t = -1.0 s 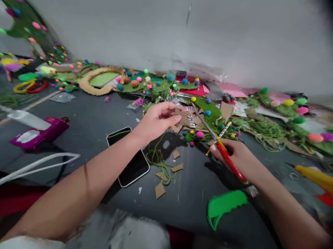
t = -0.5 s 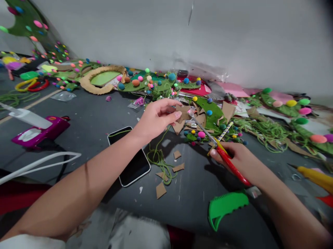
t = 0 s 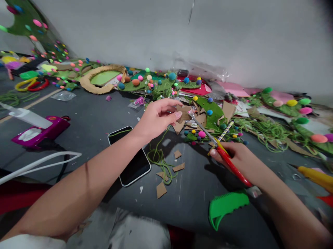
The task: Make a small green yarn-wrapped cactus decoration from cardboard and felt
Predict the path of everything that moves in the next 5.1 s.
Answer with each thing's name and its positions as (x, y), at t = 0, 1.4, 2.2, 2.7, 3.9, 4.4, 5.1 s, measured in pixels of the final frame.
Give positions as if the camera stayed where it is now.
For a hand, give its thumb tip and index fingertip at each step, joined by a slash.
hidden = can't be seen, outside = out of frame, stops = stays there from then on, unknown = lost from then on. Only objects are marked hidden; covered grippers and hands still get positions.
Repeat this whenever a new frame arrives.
large scissors with red and yellow handles: (217, 145) (217, 145) (217, 145) (218, 146) (235, 126) (238, 129) (219, 145)
small cardboard cactus cutout: (184, 113) (184, 113) (184, 113) (184, 114) (197, 138) (186, 119) (179, 111)
strand of green yarn: (159, 159) (159, 159) (159, 159) (159, 159) (163, 165) (162, 161) (159, 159)
left hand: (184, 115)/(184, 107) (184, 115)/(185, 108) (185, 115)/(184, 109) (185, 116)/(184, 109) (196, 139)/(197, 132) (190, 125)/(189, 115) (179, 111)/(179, 100)
right hand: (208, 155)/(220, 161) (208, 156)/(219, 162) (208, 156)/(218, 161) (207, 157)/(220, 164) (203, 140)/(217, 144) (215, 136)/(227, 140) (210, 158)/(222, 158)

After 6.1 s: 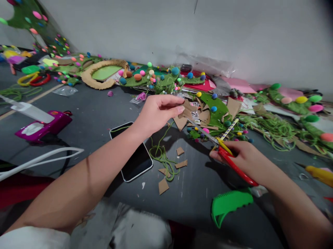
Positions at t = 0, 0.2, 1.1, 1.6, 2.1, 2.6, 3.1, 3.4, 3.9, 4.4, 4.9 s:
right hand: (209, 157)/(224, 161) (210, 157)/(220, 162) (211, 159)/(224, 163) (211, 160)/(224, 163) (211, 159)/(225, 163) (211, 158)/(222, 163) (212, 158)/(226, 162) (213, 159)/(225, 162) (212, 159)/(224, 162) (211, 158)/(225, 163) (212, 159)/(230, 167)

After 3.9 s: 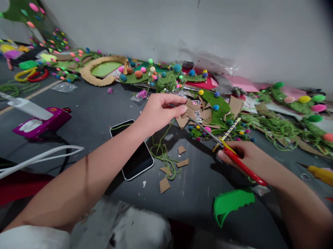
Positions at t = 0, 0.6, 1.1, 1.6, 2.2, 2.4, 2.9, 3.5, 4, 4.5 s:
large scissors with red and yellow handles: (225, 146) (224, 146) (226, 149) (255, 118) (250, 120) (263, 118) (256, 117) (269, 134) outside outside
small cardboard cactus cutout: (190, 109) (190, 108) (190, 110) (198, 114) (205, 128) (201, 121) (186, 99) (179, 103) (181, 98) (176, 80)
strand of green yarn: (162, 154) (162, 154) (162, 154) (163, 156) (167, 160) (167, 158) (164, 153) (162, 154) (163, 151) (162, 148)
left hand: (189, 109)/(188, 103) (187, 110)/(188, 102) (187, 110)/(189, 104) (198, 120)/(197, 111) (203, 133)/(200, 124) (203, 127)/(199, 118) (185, 103)/(183, 96) (176, 105)/(177, 98) (178, 99)/(178, 95) (173, 80)/(172, 79)
right hand: (214, 158)/(226, 161) (213, 157)/(227, 162) (214, 158)/(232, 166) (219, 133)/(231, 142) (210, 133)/(228, 139) (219, 128)/(235, 135) (240, 131)/(242, 131) (251, 132)/(262, 133) (234, 82)/(232, 94) unknown

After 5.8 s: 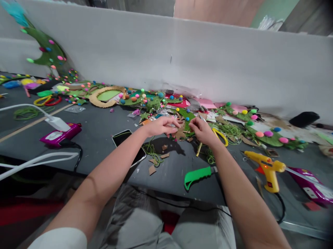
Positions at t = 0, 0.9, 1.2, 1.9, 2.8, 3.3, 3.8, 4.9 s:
small cardboard cactus cutout: (180, 127) (158, 107) (158, 106) (153, 111) (179, 127) (180, 127) (181, 130) (181, 132)
strand of green yarn: (152, 151) (154, 145) (154, 144) (155, 147) (155, 149) (156, 151) stops
left hand: (178, 132)/(180, 130) (158, 108)/(156, 104) (156, 106)/(153, 104) (155, 110)/(155, 108) (176, 131)/(178, 125) (180, 135)/(182, 130) (182, 136)/(183, 132) (181, 142)/(183, 137)
right hand: (190, 124)/(191, 126) (207, 120)/(208, 124) (213, 91)/(215, 95) (237, 115)/(242, 105) (187, 130)/(186, 132) (183, 130)/(184, 132) (184, 130)/(186, 132) (183, 130)/(183, 129)

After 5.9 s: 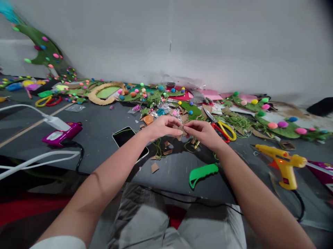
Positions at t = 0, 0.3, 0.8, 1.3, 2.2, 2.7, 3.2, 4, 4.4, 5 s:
small cardboard cactus cutout: (182, 128) (182, 124) (181, 119) (182, 119) (176, 124) (182, 124) (182, 123) (182, 128) (183, 126) (181, 122)
left hand: (183, 134)/(183, 128) (183, 131)/(182, 124) (180, 121)/(176, 116) (183, 123)/(177, 119) (181, 130)/(181, 126) (184, 135)/(187, 124) (183, 126)/(182, 121) (184, 136)/(191, 129) (184, 132)/(187, 122) (180, 127)/(181, 120)

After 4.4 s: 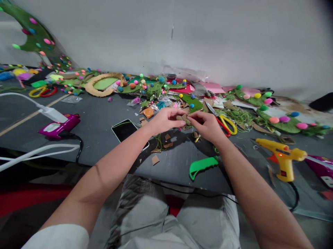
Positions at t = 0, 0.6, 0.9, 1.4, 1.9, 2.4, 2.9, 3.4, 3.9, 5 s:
left hand: (186, 125)/(189, 115) (182, 119)/(182, 112) (185, 126)/(185, 119) (185, 121)/(184, 113) (181, 121)/(183, 115) (185, 126)/(185, 119) (183, 118)/(182, 111) (180, 122)/(183, 116) (185, 125)/(185, 119) (183, 125)/(183, 119)
right hand: (188, 119)/(187, 121) (184, 124)/(180, 125) (187, 121)/(186, 122) (187, 119)/(186, 121) (184, 126)/(181, 127) (187, 120)/(189, 122) (186, 121)/(185, 124) (184, 126)/(182, 126) (189, 119)/(190, 120) (187, 122)/(186, 122)

